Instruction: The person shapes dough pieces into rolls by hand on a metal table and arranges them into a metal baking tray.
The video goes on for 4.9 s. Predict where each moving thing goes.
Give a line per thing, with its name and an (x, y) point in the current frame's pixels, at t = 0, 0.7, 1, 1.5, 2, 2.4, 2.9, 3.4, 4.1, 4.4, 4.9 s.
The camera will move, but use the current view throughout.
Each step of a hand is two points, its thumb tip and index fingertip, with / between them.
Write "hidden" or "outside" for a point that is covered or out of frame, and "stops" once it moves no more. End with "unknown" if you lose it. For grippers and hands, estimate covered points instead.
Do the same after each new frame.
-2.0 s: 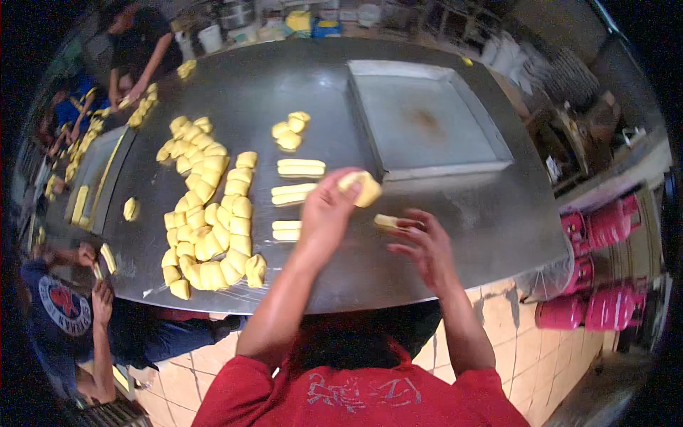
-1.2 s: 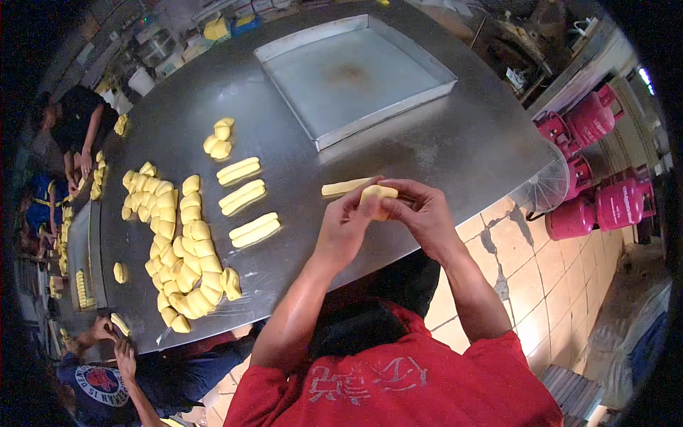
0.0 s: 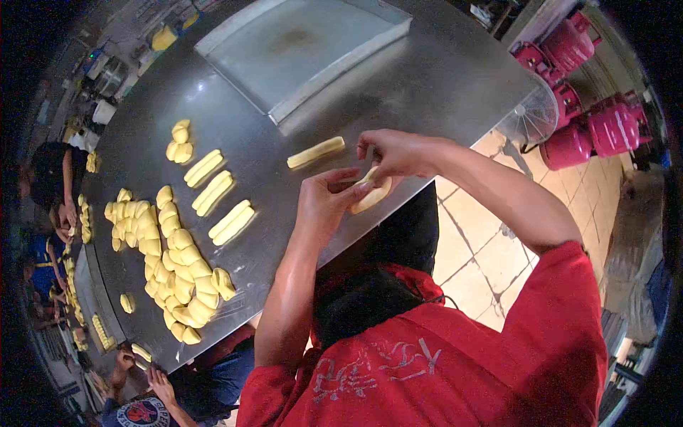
yellow dough strip: (316, 153) (316, 153) (316, 153) (316, 153) (316, 153) (316, 153) (316, 153) (316, 153) (338, 164) (354, 172) (360, 180)
yellow dough piece: (371, 192) (372, 200) (367, 197) (372, 197) (365, 197) (367, 194) (363, 193) (362, 187) (360, 184) (360, 184) (360, 190)
left hand: (365, 185)/(360, 172) (355, 206)/(320, 187) (346, 192)/(314, 187) (367, 194)/(331, 175) (345, 199)/(317, 186) (349, 194)/(319, 182) (352, 190)/(324, 180) (340, 188)/(318, 179) (320, 188)/(314, 174) (328, 192)/(325, 178) (347, 206)/(344, 176)
right hand: (365, 184)/(359, 160) (392, 195)/(396, 140) (388, 168)/(405, 126) (382, 180)/(392, 152) (386, 177)/(402, 134) (384, 180)/(401, 124) (364, 184)/(377, 133) (375, 172)/(390, 142) (369, 150)/(363, 141) (389, 159)/(382, 151) (385, 184)/(370, 164)

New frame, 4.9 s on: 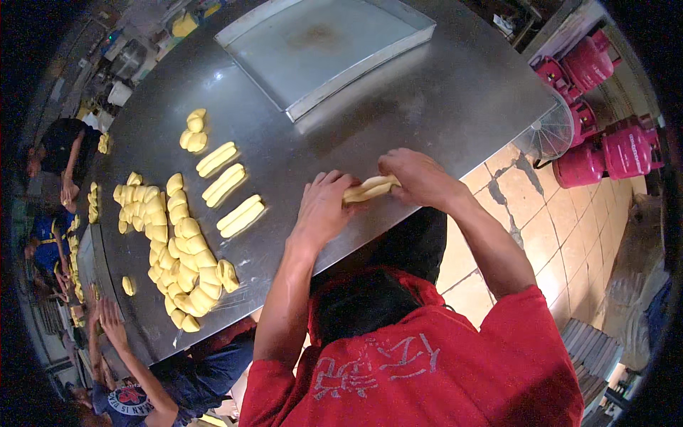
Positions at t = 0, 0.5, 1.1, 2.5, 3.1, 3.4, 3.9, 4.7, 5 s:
yellow dough strip: (371, 183) (361, 171) (254, 236) stops
yellow dough piece: (371, 192) (369, 181) (259, 244) stops
yellow dough piece: (197, 142) (197, 142) (197, 142) (356, 154) (370, 173) (375, 171) (382, 175) (385, 203) (388, 204)
left hand: (357, 208)/(356, 177) (341, 194)/(337, 167) (134, 198)/(148, 184) (342, 149)/(355, 146) (364, 167)/(369, 150) (359, 167)/(366, 155) (379, 179)/(373, 158) (388, 198)/(374, 182) (369, 203)/(343, 182)
right hand: (396, 188)/(382, 167) (395, 164)/(389, 153) (299, 204)/(298, 182) (373, 176)/(367, 153) (383, 171)/(378, 155) (389, 161)/(386, 145) (395, 172)/(388, 162) (380, 202)/(382, 175) (409, 193)/(423, 146)

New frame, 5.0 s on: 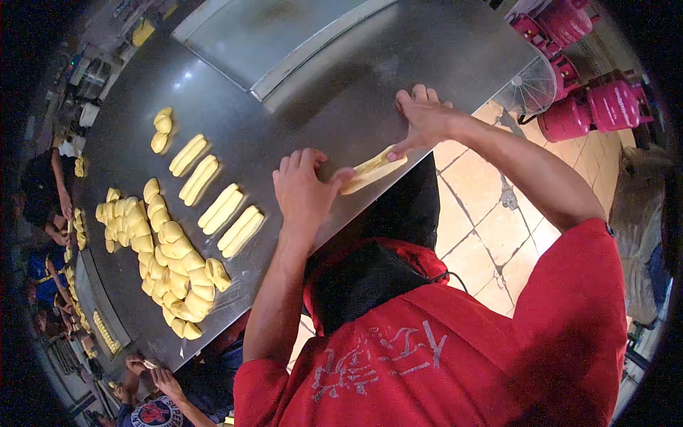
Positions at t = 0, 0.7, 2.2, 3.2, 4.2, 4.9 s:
yellow dough piece: (372, 171) (372, 174) (366, 166) (362, 153) (325, 121) (325, 121)
yellow dough piece: (159, 142) (159, 142) (159, 142) (159, 142) (169, 136) (304, 122)
left hand: (351, 172)/(321, 154) (354, 171)/(321, 168) (358, 169)/(319, 156) (347, 173)/(333, 158) (178, 135)/(166, 142) (293, 126)/(289, 100)
right hand: (393, 157)/(402, 107) (377, 157)/(392, 108) (373, 162)/(381, 104) (384, 144)/(383, 128) (407, 124)/(402, 112) (325, 110)/(312, 97)

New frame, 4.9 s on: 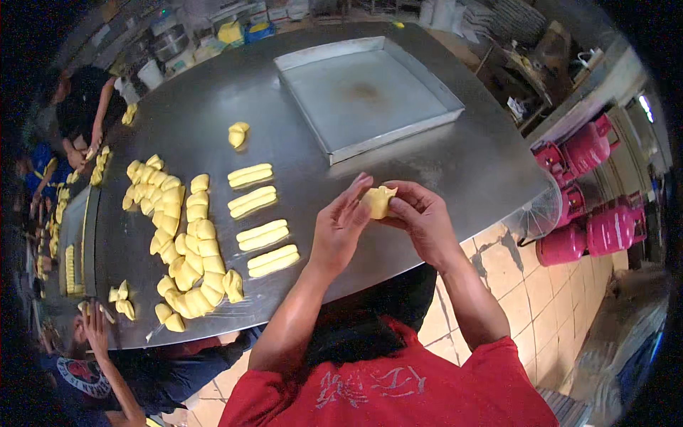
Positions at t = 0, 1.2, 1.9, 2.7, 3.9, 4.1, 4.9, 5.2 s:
yellow dough piece: (377, 204) (377, 204) (377, 204) (377, 204) (377, 204) (377, 204) (375, 206) (392, 232)
yellow dough piece: (378, 202) (408, 248) (395, 256) (395, 255) (393, 253) (393, 253) (389, 246) (389, 246)
left hand: (369, 201)/(366, 179) (404, 244)/(403, 236) (377, 246)/(359, 234) (378, 249)/(358, 231) (386, 244)/(367, 227) (386, 249)/(365, 233) (354, 214)/(354, 201) (370, 242)/(371, 231)
right hand: (393, 199)/(383, 185) (401, 244)/(405, 224) (405, 244)/(430, 212) (417, 241)/(440, 214) (397, 248)/(419, 210) (403, 248)/(420, 217) (397, 212)/(396, 202) (419, 231)/(415, 221)

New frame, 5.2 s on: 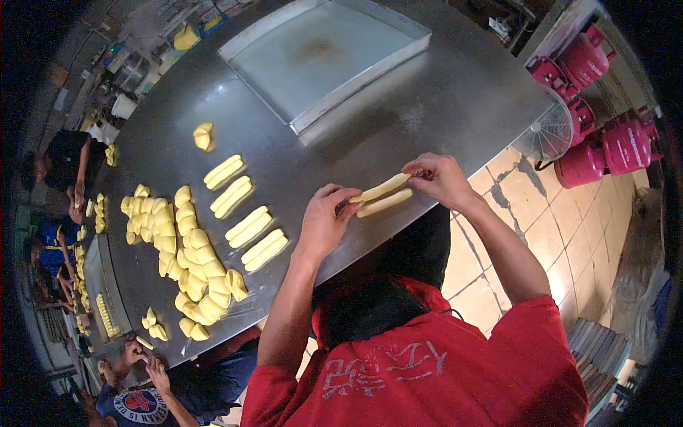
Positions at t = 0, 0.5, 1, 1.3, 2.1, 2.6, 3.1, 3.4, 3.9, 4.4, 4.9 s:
yellow dough piece: (381, 189) (382, 194) (383, 192) (363, 167) (211, 164) stops
yellow dough piece: (384, 203) (387, 203) (384, 201) (371, 176) (215, 169) stops
yellow dough piece: (202, 140) (202, 140) (202, 140) (202, 140) (202, 140) (256, 154) (331, 176) (372, 117) (403, 112) stops
yellow dough piece: (205, 129) (205, 129) (205, 129) (205, 129) (205, 129) (215, 129) (360, 145) (413, 140) (397, 177) (393, 178) (408, 196)
left hand: (359, 205)/(358, 193) (372, 213)/(362, 197) (368, 218)/(363, 192) (337, 196)/(326, 164) (158, 207)/(165, 198) (220, 131)/(211, 124) (340, 184)/(330, 144) (380, 131)/(377, 119) (375, 167)/(385, 155) (383, 180)/(385, 166) (404, 197)/(401, 186)
right hand: (414, 180)/(406, 170) (410, 196)/(399, 179) (406, 195)/(400, 179) (402, 157)/(392, 137) (239, 152)/(244, 134) (412, 167)/(407, 157) (364, 141)/(360, 129) (426, 149)/(421, 113) (401, 174)/(394, 162) (402, 182)/(397, 157) (409, 185)/(406, 176)

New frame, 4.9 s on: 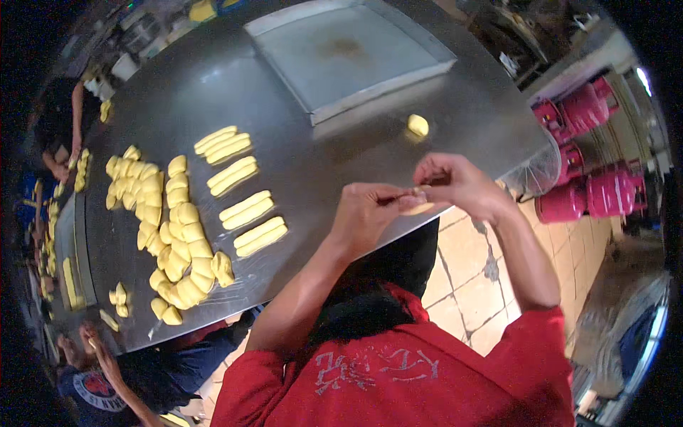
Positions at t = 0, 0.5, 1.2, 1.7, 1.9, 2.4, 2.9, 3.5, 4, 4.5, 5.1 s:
yellow dough piece: (417, 125) (417, 125) (417, 125) (417, 125) (417, 125) (417, 125) (417, 125) (417, 125) (417, 125) (416, 126) (392, 156)
yellow dough piece: (417, 203) (394, 212) (392, 214) (393, 210) (389, 210) (390, 208) (391, 204) (393, 202) (385, 197) (383, 162) hidden
left hand: (419, 202)/(415, 191) (377, 210)/(354, 191) (378, 207)/(350, 193) (393, 207)/(361, 182) (381, 221)/(360, 194) (380, 217)/(358, 196) (385, 199)/(356, 184) (384, 198)/(361, 181) (368, 206)/(365, 192) (365, 164)/(358, 140) (373, 151)/(374, 141)
right hand: (422, 193)/(419, 184) (416, 203)/(438, 168) (403, 206)/(424, 167) (408, 207)/(429, 169) (419, 216)/(433, 179) (418, 208)/(436, 172) (391, 201)/(416, 153) (409, 195)/(425, 163) (411, 189)/(408, 177) (413, 131)/(416, 123) (394, 158)/(385, 148)

